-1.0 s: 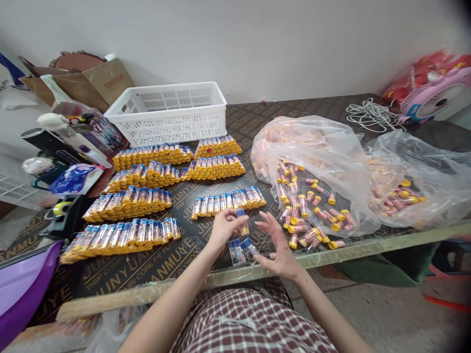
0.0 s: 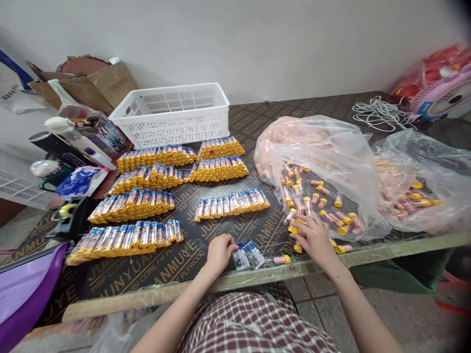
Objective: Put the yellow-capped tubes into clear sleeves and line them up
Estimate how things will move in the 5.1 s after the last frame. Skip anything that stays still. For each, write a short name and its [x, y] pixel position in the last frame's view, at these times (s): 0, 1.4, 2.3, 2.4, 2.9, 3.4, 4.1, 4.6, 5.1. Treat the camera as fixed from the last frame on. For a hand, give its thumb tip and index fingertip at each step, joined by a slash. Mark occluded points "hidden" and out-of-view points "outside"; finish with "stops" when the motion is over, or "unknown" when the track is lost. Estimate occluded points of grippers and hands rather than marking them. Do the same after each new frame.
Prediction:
yellow-capped tube: hidden [255, 237] [255, 253] [258, 257] [260, 257] [259, 257] [223, 200] [220, 205] [220, 205]
clear sleeve with blue top: [237, 248] [237, 228] [249, 242] [254, 245] [257, 246] [257, 245] [223, 196] [219, 201] [219, 201]
yellow-capped tube: [281, 260] [281, 260] [281, 260] [281, 260] [281, 260] [281, 260] [281, 260] [279, 261] [271, 238]
clear sleeve with blue top: hidden hidden hidden hidden hidden hidden hidden [238, 249] [235, 237]
left hand: [237, 246]/[235, 249] [230, 220]/[231, 227] [261, 246]/[256, 250] [264, 250]/[261, 254] [261, 246]/[262, 247] [261, 246]/[263, 248] [232, 198]/[226, 196] [237, 245]/[234, 247] [234, 236]/[230, 239]
right hand: [294, 230]/[291, 226] [264, 248]/[261, 240] [265, 257]/[262, 225] [266, 264]/[256, 228] [267, 266]/[258, 230] [265, 266]/[260, 229] [286, 243]/[285, 225] [276, 259]/[280, 261] [270, 240]/[271, 238]

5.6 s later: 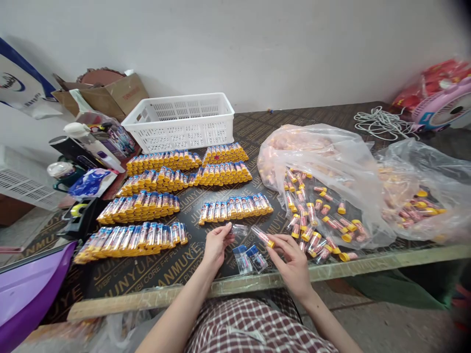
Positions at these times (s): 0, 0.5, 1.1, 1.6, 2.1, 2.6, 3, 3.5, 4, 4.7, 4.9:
yellow-capped tube: [263, 237] [253, 245] [260, 260] [261, 260] [250, 243] [222, 206] [217, 211] [217, 211] [217, 211] [217, 211] hidden
clear sleeve with blue top: [239, 230] [245, 236] [258, 248] [259, 249] [248, 234] [222, 202] [217, 206] [217, 206] [217, 206] [217, 206] hidden
yellow-capped tube: hidden hidden hidden hidden hidden hidden hidden [276, 238] [270, 238] [251, 243] [251, 247]
clear sleeve with blue top: hidden hidden hidden hidden hidden hidden [241, 254] [241, 252] [241, 234] stops
left hand: [234, 225]/[232, 230] [239, 227]/[240, 231] [263, 248]/[258, 251] [264, 249]/[257, 251] [252, 233]/[247, 235] [231, 202]/[226, 203] [238, 254]/[236, 254] [237, 251]/[235, 252] [239, 230]/[235, 232] [233, 225]/[235, 232] [243, 231]/[241, 230]
right hand: [271, 248]/[266, 237] [265, 252]/[255, 243] [267, 269]/[261, 234] [267, 270]/[264, 233] [260, 267]/[267, 227] [272, 248]/[272, 227] [294, 229]/[287, 224] [272, 233]/[269, 232] [270, 243]/[267, 238] [263, 255]/[254, 245] [261, 255]/[253, 247]

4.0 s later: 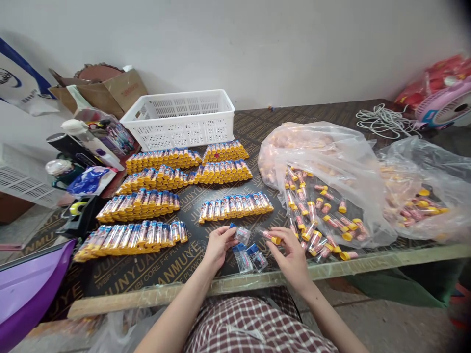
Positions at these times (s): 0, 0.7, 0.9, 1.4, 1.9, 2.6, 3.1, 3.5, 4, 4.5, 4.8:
yellow-capped tube: [271, 237] [251, 242] [251, 246] [258, 252] [262, 260] [258, 255] [215, 205] [212, 210] stops
clear sleeve with blue top: [241, 233] [241, 234] [242, 233] [254, 242] [260, 249] [255, 243] [215, 202] [212, 205] stops
yellow-capped tube: hidden hidden hidden hidden hidden hidden hidden hidden [274, 232] [263, 236] [261, 237]
clear sleeve with blue top: hidden hidden hidden hidden hidden hidden hidden [241, 252] [241, 247] [240, 229] [240, 230]
left hand: [239, 229]/[235, 231] [233, 224]/[235, 231] [244, 230]/[241, 229] [261, 249]/[261, 249] [263, 251]/[264, 258] [259, 245]/[260, 253] [223, 201]/[218, 208] [239, 251]/[237, 252] [241, 242]/[235, 244] [236, 224]/[234, 226] [234, 223]/[233, 229]
right hand: [270, 242]/[268, 237] [263, 254]/[254, 244] [262, 254]/[253, 246] [265, 257]/[265, 228] [266, 269]/[263, 232] [264, 267]/[265, 228] [274, 244]/[272, 226] [290, 230]/[289, 220] [276, 236]/[274, 231] [270, 247]/[265, 236] [269, 247]/[264, 237]

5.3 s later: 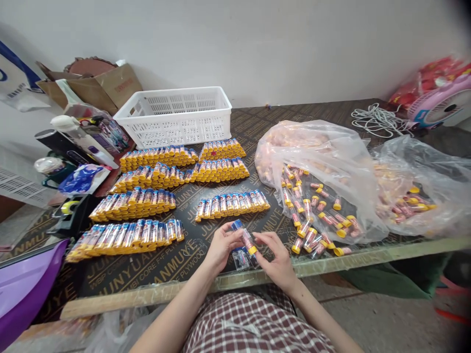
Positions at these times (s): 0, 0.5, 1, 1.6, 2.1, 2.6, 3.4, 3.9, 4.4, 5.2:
yellow-capped tube: [249, 243] [255, 257] [256, 257] [212, 204] hidden hidden hidden hidden hidden hidden
clear sleeve with blue top: [242, 232] [253, 246] [253, 246] [212, 199] hidden hidden hidden hidden hidden hidden
yellow-capped tube: hidden hidden hidden hidden hidden [295, 218] [260, 236] [247, 240] [252, 252] [255, 257]
clear sleeve with blue top: hidden hidden hidden hidden [238, 250] [237, 251] [236, 229] [238, 232] [249, 242] [252, 246]
left hand: [245, 232]/[242, 227] [258, 245]/[257, 250] [258, 245]/[258, 250] [216, 198]/[208, 200] [237, 249]/[233, 248] [234, 249]/[234, 250] [229, 220]/[229, 225] [233, 221]/[232, 227] [254, 243]/[254, 243] [258, 248]/[257, 249]
right hand: [259, 250]/[253, 235] [260, 266]/[257, 229] [260, 265]/[258, 229] [265, 251]/[269, 222] [292, 220]/[293, 213] [294, 219]/[291, 210] [267, 248]/[263, 239] [259, 252]/[251, 244] [258, 258]/[258, 226] [261, 267]/[260, 229]

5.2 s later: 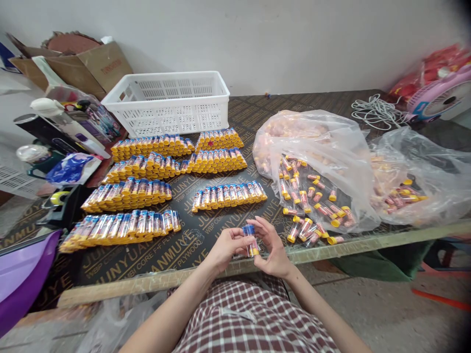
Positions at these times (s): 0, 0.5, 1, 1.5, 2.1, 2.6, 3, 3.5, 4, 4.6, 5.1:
yellow-capped tube: [252, 246] [204, 204] [194, 204] [186, 204] stops
clear sleeve with blue top: [249, 235] [200, 200] [194, 199] [187, 199] stops
yellow-capped tube: hidden hidden hidden [284, 209] [262, 217] [260, 222] [254, 222] [247, 226] [244, 233] [252, 247] [252, 247]
clear sleeve with blue top: hidden hidden hidden [235, 242] [234, 241] [236, 241] [231, 216] [232, 217] [236, 221] [250, 237] [249, 235]
left hand: [255, 238]/[254, 239] [219, 202]/[213, 204] [202, 190]/[200, 200] [232, 238]/[230, 238] [230, 230]/[228, 233] [233, 237]/[229, 238] [229, 214]/[225, 215] [224, 210]/[224, 216] [241, 223]/[239, 218] [254, 240]/[255, 245] [253, 238]/[254, 245]
right hand: [257, 255]/[257, 219] [259, 243]/[271, 209] [272, 223]/[271, 210] [280, 210]/[282, 209] [269, 223]/[268, 217] [265, 228]/[263, 223] [262, 233]/[259, 225] [257, 238]/[251, 229] [254, 240]/[248, 227] [257, 256]/[254, 221] [256, 255]/[255, 220]

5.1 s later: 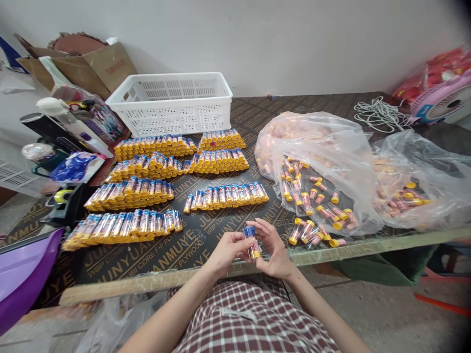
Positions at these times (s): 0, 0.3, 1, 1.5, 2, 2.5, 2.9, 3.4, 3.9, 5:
yellow-capped tube: [254, 248] [248, 244] [193, 194] [201, 199] stops
clear sleeve with blue top: [251, 236] [246, 233] [193, 191] [202, 194] stops
yellow-capped tube: hidden hidden hidden hidden [308, 197] [293, 203] [259, 219] [252, 226] [247, 234] [252, 245]
clear sleeve with blue top: hidden hidden hidden [238, 246] [237, 245] [237, 242] [234, 216] [235, 217] [241, 223] [250, 234]
left hand: [255, 239]/[256, 246] [250, 233]/[250, 241] [202, 192]/[199, 201] [235, 241]/[232, 239] [232, 237]/[232, 240] [232, 233]/[230, 237] [232, 214]/[229, 213] [229, 210]/[228, 216] [245, 223]/[246, 223] [256, 236]/[256, 238]
right hand: [257, 257]/[257, 221] [252, 255]/[257, 216] [262, 228]/[264, 205] [271, 219]/[268, 212] [305, 196]/[309, 191] [288, 206]/[287, 199] [267, 230]/[263, 220] [260, 237]/[255, 227] [257, 241]/[254, 218] [257, 254]/[255, 218]

